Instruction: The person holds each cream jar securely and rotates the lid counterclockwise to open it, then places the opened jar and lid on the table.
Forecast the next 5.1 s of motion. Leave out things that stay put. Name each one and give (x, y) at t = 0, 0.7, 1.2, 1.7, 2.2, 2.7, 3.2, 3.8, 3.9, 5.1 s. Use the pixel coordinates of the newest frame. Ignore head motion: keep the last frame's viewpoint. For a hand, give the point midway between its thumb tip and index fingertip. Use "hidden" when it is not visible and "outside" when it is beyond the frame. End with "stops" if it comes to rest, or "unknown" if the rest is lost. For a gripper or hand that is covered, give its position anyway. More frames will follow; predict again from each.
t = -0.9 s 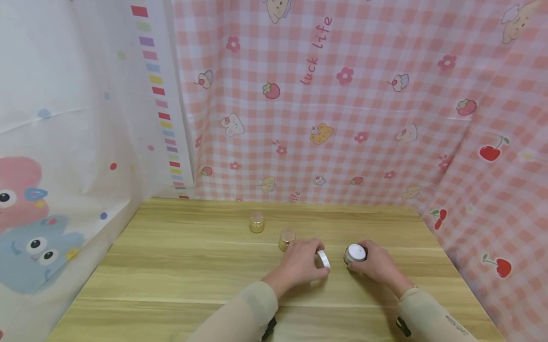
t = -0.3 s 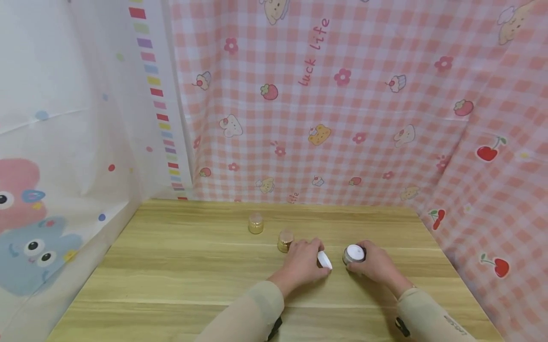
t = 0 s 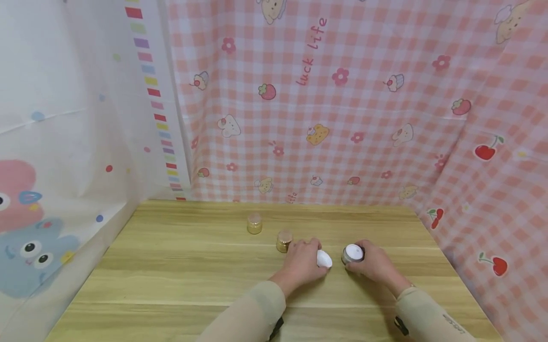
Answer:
gold cream jar: (283, 244) (283, 244) (283, 244) (283, 244) (283, 244) (283, 244) (284, 244) (284, 244) (284, 244) (288, 254)
gold jar lid: (284, 237) (284, 237) (284, 237) (284, 237) (284, 237) (284, 237) (285, 237) (285, 236) (285, 236) (280, 250)
left hand: (320, 255) (321, 250) (322, 257) (270, 291) (238, 269) (248, 260) (255, 250) (259, 249) (259, 249) (267, 248)
right hand: (346, 252) (346, 252) (345, 253) (360, 253) (325, 259) (292, 244) (284, 240) (281, 240) (281, 241) (281, 254)

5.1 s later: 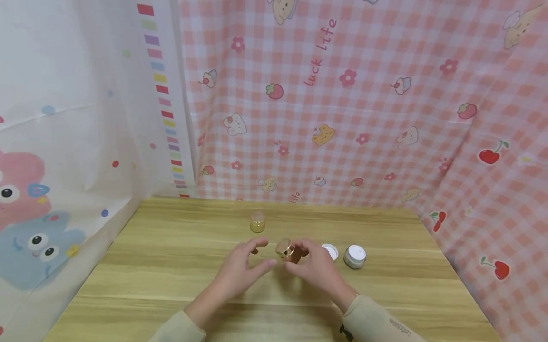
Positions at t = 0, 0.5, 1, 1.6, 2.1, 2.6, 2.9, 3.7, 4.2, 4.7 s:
gold cream jar: (292, 254) (290, 274) (290, 281) (291, 276) (291, 272) stops
gold jar lid: (284, 249) (279, 269) (281, 275) (282, 271) (282, 265) stops
left hand: (271, 247) (277, 264) (283, 269) (283, 265) (282, 255) stops
right hand: (285, 253) (279, 271) (279, 277) (279, 272) (279, 267) stops

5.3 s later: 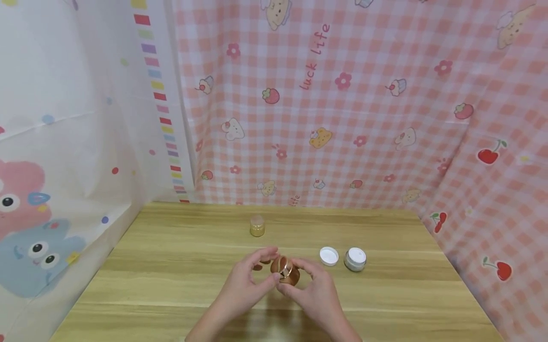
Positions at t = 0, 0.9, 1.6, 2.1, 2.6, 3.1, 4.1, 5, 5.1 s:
gold jar lid: (281, 268) (280, 273) (282, 274) (280, 274) (281, 276) (280, 277) (280, 278) (281, 283) (281, 283)
left hand: (279, 258) (281, 267) (282, 268) (282, 269) (283, 269) (282, 273) (283, 273) (283, 279) (283, 280)
right hand: (279, 268) (279, 273) (281, 274) (279, 275) (280, 275) (280, 276) (280, 277) stops

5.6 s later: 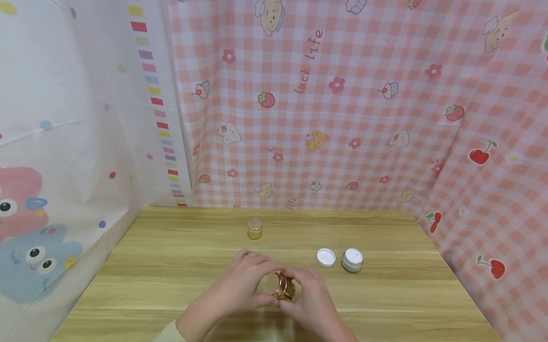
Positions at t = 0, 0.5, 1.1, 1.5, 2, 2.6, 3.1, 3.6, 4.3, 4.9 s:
gold cream jar: (288, 288) (287, 288) (287, 289) (286, 291) (285, 290) (290, 291) (302, 281) (291, 262) (288, 252) (290, 252)
gold jar lid: (277, 285) (277, 286) (277, 288) (275, 289) (269, 283) (259, 277) (259, 272) (268, 260) (270, 256) (272, 254)
left hand: (281, 282) (278, 283) (279, 285) (276, 286) (271, 280) (264, 273) (262, 269) (270, 260) (271, 252) (274, 251)
right hand: (276, 283) (275, 285) (275, 286) (274, 288) (278, 287) (284, 286) (296, 278) (286, 261) (284, 252) (286, 248)

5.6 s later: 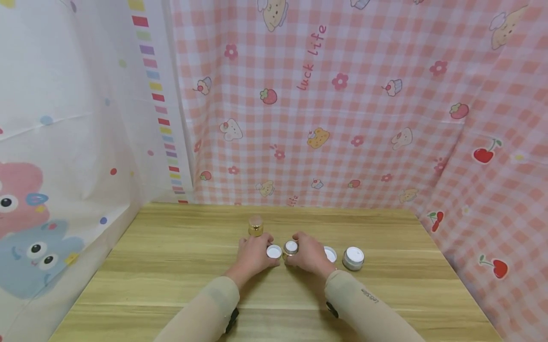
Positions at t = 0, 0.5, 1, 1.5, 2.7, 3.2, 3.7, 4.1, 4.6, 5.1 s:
gold cream jar: (255, 229) (255, 229) (255, 229) (255, 229) (255, 227) (249, 230) (242, 249) (255, 270) (262, 282) (265, 278)
gold jar lid: (255, 221) (255, 221) (255, 221) (255, 221) (255, 221) (251, 224) (251, 244) (264, 265) (272, 279) (274, 274)
left hand: (275, 249) (275, 248) (269, 246) (252, 232) (258, 226) (253, 227) (251, 246) (261, 267) (270, 277) (271, 274)
right hand: (288, 245) (287, 245) (287, 242) (281, 251) (269, 255) (264, 257) (262, 248) (265, 258) (270, 269) (270, 265)

